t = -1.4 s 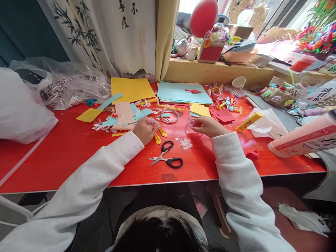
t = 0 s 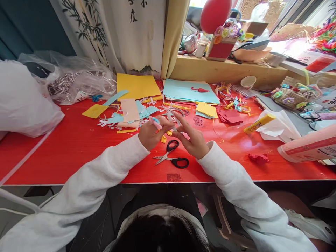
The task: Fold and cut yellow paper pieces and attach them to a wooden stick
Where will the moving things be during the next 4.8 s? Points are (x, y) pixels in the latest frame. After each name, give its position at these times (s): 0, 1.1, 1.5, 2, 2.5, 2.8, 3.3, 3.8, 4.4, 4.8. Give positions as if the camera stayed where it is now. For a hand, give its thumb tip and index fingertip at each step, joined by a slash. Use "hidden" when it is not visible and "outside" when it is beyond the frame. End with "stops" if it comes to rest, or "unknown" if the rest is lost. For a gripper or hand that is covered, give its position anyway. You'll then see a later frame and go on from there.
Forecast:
white tape roll: (176, 119) (214, 111) (213, 111) (191, 124) (189, 154) (183, 150) (184, 151) (184, 152) (185, 148) (186, 151)
tie-shaped yellow paper piece: (163, 139) (163, 139) (169, 133) (163, 125) (165, 127) (166, 128) (165, 129) (165, 130) (165, 128) (166, 124)
left hand: (171, 127)/(174, 124) (162, 138)/(165, 135) (166, 138)/(162, 135) (169, 125)/(168, 121) (168, 123)/(170, 121) (168, 125)/(173, 123) (166, 126)/(173, 125) (167, 124)/(174, 124) (169, 128)/(172, 123) (171, 125)/(173, 119)
right hand: (176, 133)/(175, 112) (196, 113)/(195, 112) (193, 115)/(193, 114) (191, 120)/(190, 121) (174, 134)/(174, 140) (168, 130)/(169, 135) (168, 130)/(171, 135) (168, 129)/(172, 134) (173, 121)/(178, 126) (169, 132)/(177, 130)

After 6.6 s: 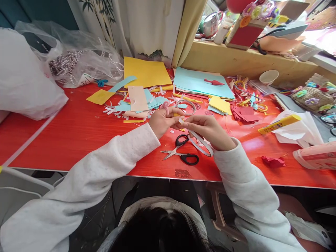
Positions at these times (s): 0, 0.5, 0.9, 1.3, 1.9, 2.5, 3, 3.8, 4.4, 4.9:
white tape roll: (201, 143) (202, 144) (204, 147) (205, 147) (205, 146) (205, 147) (204, 147) (205, 146) (205, 146) (210, 144)
left hand: (185, 118)/(184, 115) (182, 119)/(187, 114) (182, 121)/(189, 118) (177, 119)/(187, 119) (179, 120)/(188, 119) stops
right hand: (183, 124)/(182, 128) (183, 123)/(182, 127) (182, 123)/(185, 129) (183, 123)/(188, 129) (184, 123)/(188, 128) (183, 123)/(187, 128) (182, 123)/(186, 128) (182, 124)/(186, 131) (182, 124)/(193, 132) (186, 122)/(193, 130)

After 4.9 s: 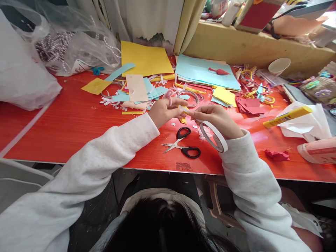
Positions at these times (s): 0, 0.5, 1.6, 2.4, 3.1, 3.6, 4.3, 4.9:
white tape roll: (213, 137) (213, 138) (212, 139) (211, 139) (208, 139) (199, 141) (198, 141) (202, 134)
tie-shaped yellow paper piece: (185, 110) (184, 111) (185, 111) (185, 113) (183, 116) (183, 112) (185, 114) (184, 118)
left hand: (182, 111)/(188, 105) (181, 112)/(187, 106) (186, 114)/(187, 108) (183, 111)/(187, 109) (182, 115)/(186, 113) (183, 112)/(183, 111) (183, 116)/(186, 114) (187, 115)/(189, 116)
right hand: (188, 113)/(195, 122) (186, 115)/(192, 124) (187, 116)/(195, 124) (188, 118)/(192, 124) (186, 118)/(190, 125) (188, 121)/(190, 125) (187, 122)/(187, 123) (188, 118)/(188, 123)

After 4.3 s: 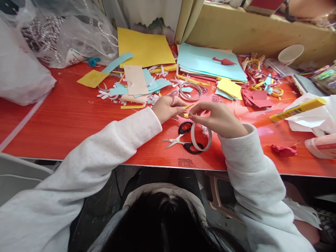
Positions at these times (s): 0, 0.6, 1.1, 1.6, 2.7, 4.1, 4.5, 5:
white tape roll: (201, 136) (205, 128) (212, 128) (210, 128) (203, 129) (200, 127) (199, 128) (202, 129)
tie-shaped yellow paper piece: (188, 107) (186, 112) (185, 111) (188, 114) (188, 115) (180, 103) stops
left hand: (186, 109)/(188, 108) (190, 108)/(192, 110) (189, 115)/(192, 110) (190, 116)/(191, 112) (190, 113)/(190, 111) (193, 109)/(189, 101) (190, 107)/(188, 98) (188, 105)/(187, 101)
right hand: (190, 117)/(190, 118) (191, 112)/(191, 117) (193, 109)/(192, 115) (193, 106)/(193, 113) (193, 104)/(192, 109) (189, 110)/(194, 105) (187, 112)/(192, 105) (189, 107)/(193, 112)

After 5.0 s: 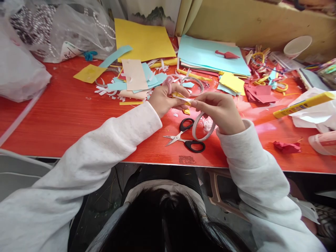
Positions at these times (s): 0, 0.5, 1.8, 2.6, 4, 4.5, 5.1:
white tape roll: (204, 125) (206, 124) (207, 125) (206, 125) (205, 116) (207, 118) (208, 117)
tie-shaped yellow paper piece: (180, 96) (183, 100) (183, 104) (179, 101) (180, 98) (183, 100) (186, 104)
left hand: (189, 101)/(189, 96) (187, 105)/(192, 98) (185, 100)/(191, 93) (184, 103)/(186, 98) (186, 100)/(188, 97) (189, 94)/(190, 95) (193, 105)/(192, 104)
right hand: (191, 103)/(195, 108) (192, 102)/(199, 108) (190, 103)/(197, 109) (189, 104)/(192, 109) (191, 113)/(193, 97) (193, 107)/(192, 109) (194, 104)/(190, 98)

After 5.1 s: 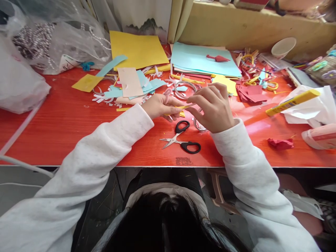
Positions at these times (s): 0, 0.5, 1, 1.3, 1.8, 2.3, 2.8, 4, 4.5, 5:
white tape roll: (202, 119) (206, 112) (198, 92) (189, 88) (188, 86) (189, 74) (181, 83) (187, 69) (194, 77) (198, 87)
tie-shaped yellow paper piece: (180, 108) (176, 117) (174, 122) (182, 128) (169, 130) (176, 129) (173, 133) (176, 126) (174, 134) (174, 141)
black-handled scissors: (179, 140) (179, 140) (179, 140) (179, 140) (179, 140) (179, 140) (179, 140) (206, 148) (212, 139) (207, 136)
left hand: (186, 109)/(186, 107) (184, 117)/(181, 117) (184, 119)/(183, 112) (184, 110)/(187, 100) (181, 93)/(188, 99) (178, 80)/(182, 96) (180, 100)/(187, 93) (180, 112)/(191, 83) (182, 116)/(194, 90) (180, 132)/(201, 101)
right hand: (187, 107)/(184, 102) (189, 114)/(193, 103) (193, 91)/(186, 90) (188, 90)/(180, 89) (177, 100)/(174, 81) (208, 81)/(212, 53) (198, 84)/(193, 71) (217, 158)/(201, 142) (217, 159)/(198, 141) (208, 149)/(195, 140)

